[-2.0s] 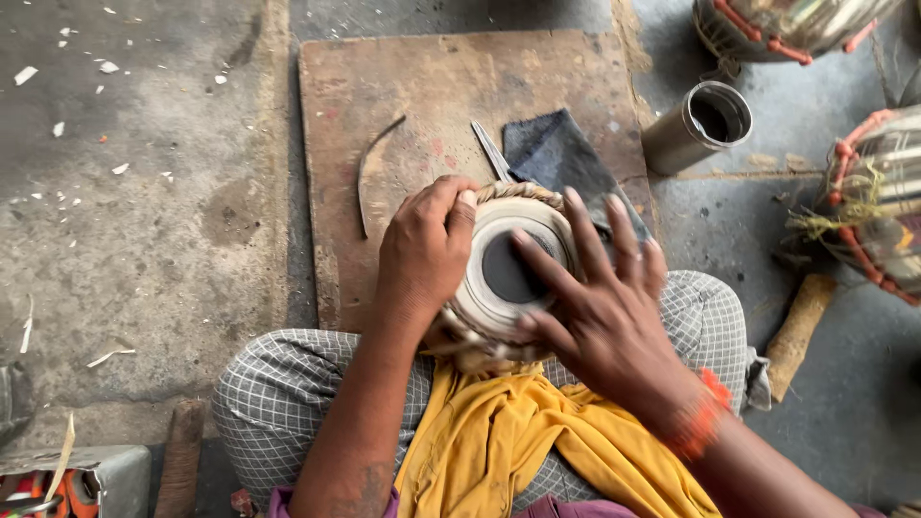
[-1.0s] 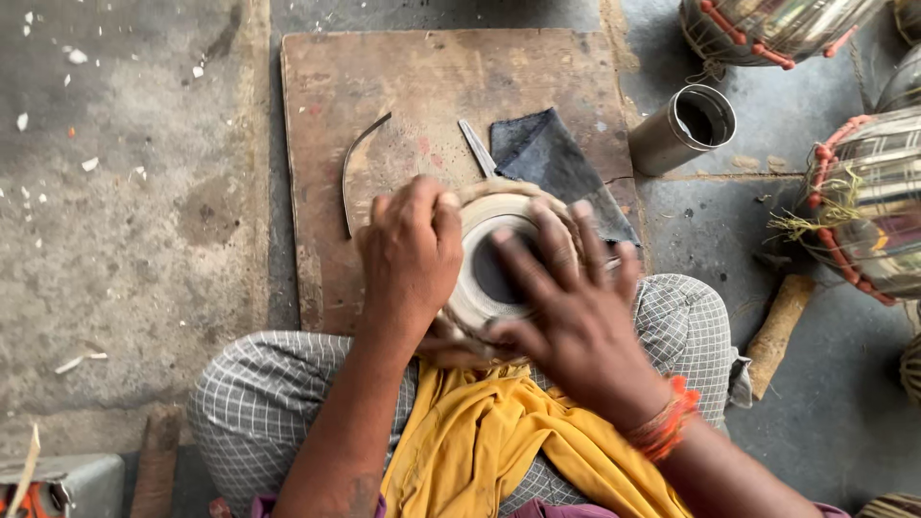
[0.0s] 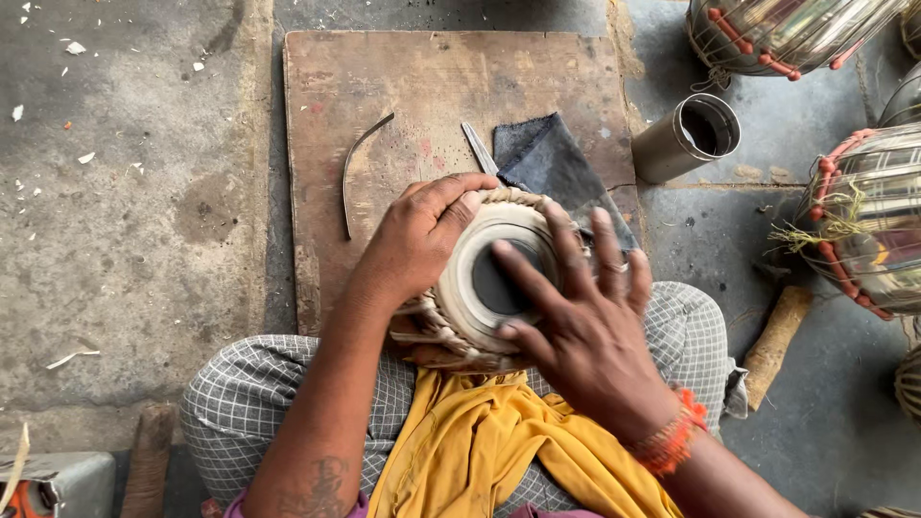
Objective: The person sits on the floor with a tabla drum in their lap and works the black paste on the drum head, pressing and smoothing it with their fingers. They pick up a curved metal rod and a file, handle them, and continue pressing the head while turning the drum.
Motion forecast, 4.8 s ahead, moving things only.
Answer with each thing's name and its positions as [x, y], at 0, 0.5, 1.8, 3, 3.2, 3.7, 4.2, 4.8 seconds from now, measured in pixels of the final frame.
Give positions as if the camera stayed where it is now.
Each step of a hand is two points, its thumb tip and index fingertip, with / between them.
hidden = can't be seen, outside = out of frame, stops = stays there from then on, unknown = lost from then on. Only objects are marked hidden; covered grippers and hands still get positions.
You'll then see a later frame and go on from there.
small tabla drum with leather straps: [494, 282] [500, 283] [503, 280] [498, 275] [499, 304] [502, 314] stops
left hand: [474, 202]/[489, 182] [471, 199]/[477, 179] [477, 197]/[480, 178] [433, 190]/[457, 203] [451, 202]/[465, 214] [445, 202]/[448, 203] [445, 211]/[453, 223] [450, 230]/[459, 243]
right hand: [500, 352]/[503, 271] [492, 364]/[502, 274] [481, 367]/[505, 264] [441, 346]/[426, 246] [440, 262]/[430, 158] [444, 297]/[421, 214] [477, 289]/[458, 223] [680, 133]/[678, 122]

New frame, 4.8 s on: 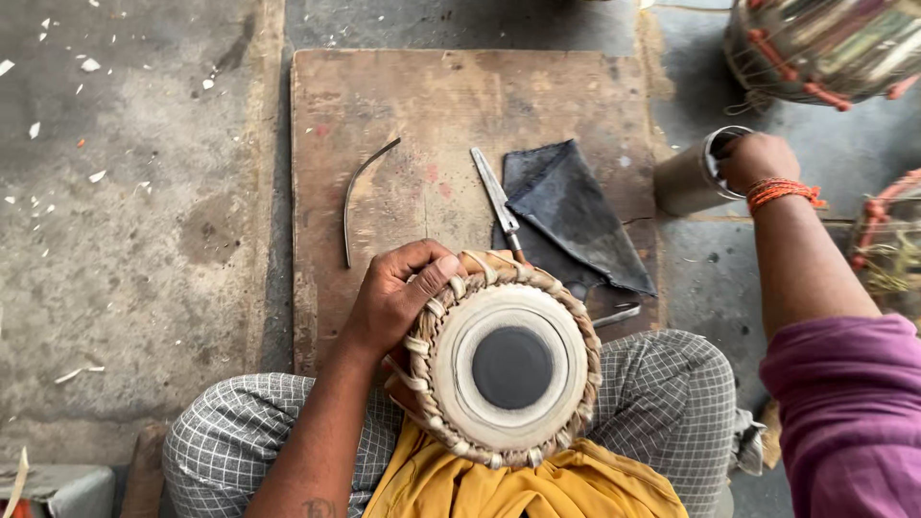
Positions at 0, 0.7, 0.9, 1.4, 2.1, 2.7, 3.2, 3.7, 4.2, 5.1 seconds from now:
small tabla drum with leather straps: [499, 360] [490, 346] [475, 325] [457, 329] [413, 280] [446, 301] [420, 283] [368, 238] [458, 311] [453, 309]
crumpled grey rag: [747, 440] [747, 440] [747, 440] [747, 440] [747, 440] [726, 452] [709, 448] [716, 431] [725, 456] [719, 440]
left hand: [448, 267]/[459, 278] [427, 247]/[428, 226] [580, 374]/[576, 292] [529, 341]/[557, 272] [482, 301]/[495, 243] [483, 299]/[493, 243] [537, 298]/[540, 219] [343, 163]/[299, 115] [544, 339]/[530, 287] [443, 240]/[386, 209]
right hand: [710, 159]/[709, 146] [766, 195]/[780, 198] [771, 294]/[810, 314] [757, 401]/[744, 412] [737, 380]/[718, 385] [674, 399]/[688, 389] [670, 390]/[684, 402] [675, 385]/[694, 392] [679, 384]/[709, 384] [660, 394]/[682, 365]

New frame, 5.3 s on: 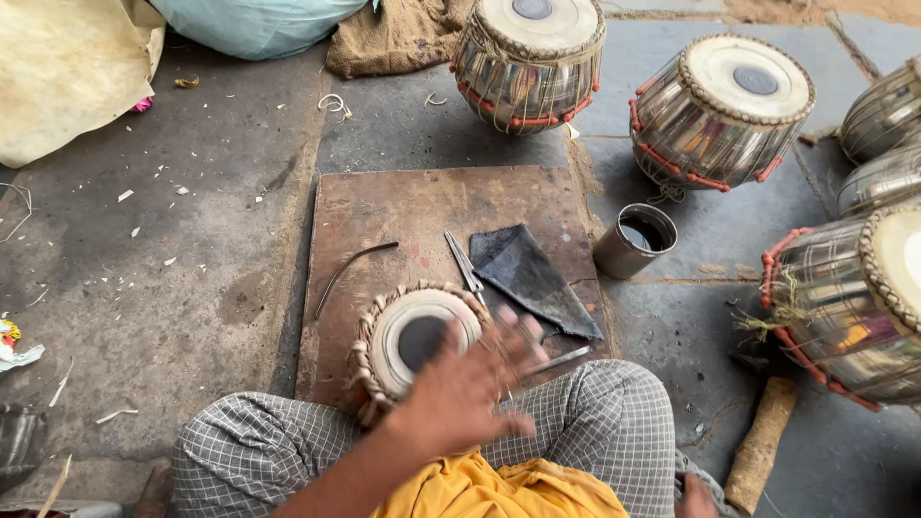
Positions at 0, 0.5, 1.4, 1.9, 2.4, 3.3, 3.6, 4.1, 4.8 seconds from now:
small tabla drum with leather straps: [420, 353] [427, 355] [424, 360] [442, 360] [422, 349] [432, 337] [459, 342] [475, 357] [472, 352]
round black polishing stone: [524, 344] [524, 344] [562, 333] [583, 327] [652, 357] [566, 367] [506, 375] hidden hidden
crumpled grey rag: [696, 479] [689, 498] [673, 483] stops
left hand: [497, 384]/[490, 328] [475, 347]/[450, 291] [484, 351]/[467, 279] [494, 331]/[472, 263] [447, 321]/[442, 309] [555, 382]/[528, 298] [425, 273]/[434, 260] [446, 295]/[457, 274] [435, 297]/[450, 277]
right hand: [655, 460]/[674, 438] [672, 480]/[691, 485] [541, 336]/[541, 323] [570, 345]/[578, 331] [629, 357]/[648, 367] [873, 359]/[834, 310] [564, 289]/[543, 276] [490, 289]/[494, 261] [496, 306]/[502, 285]

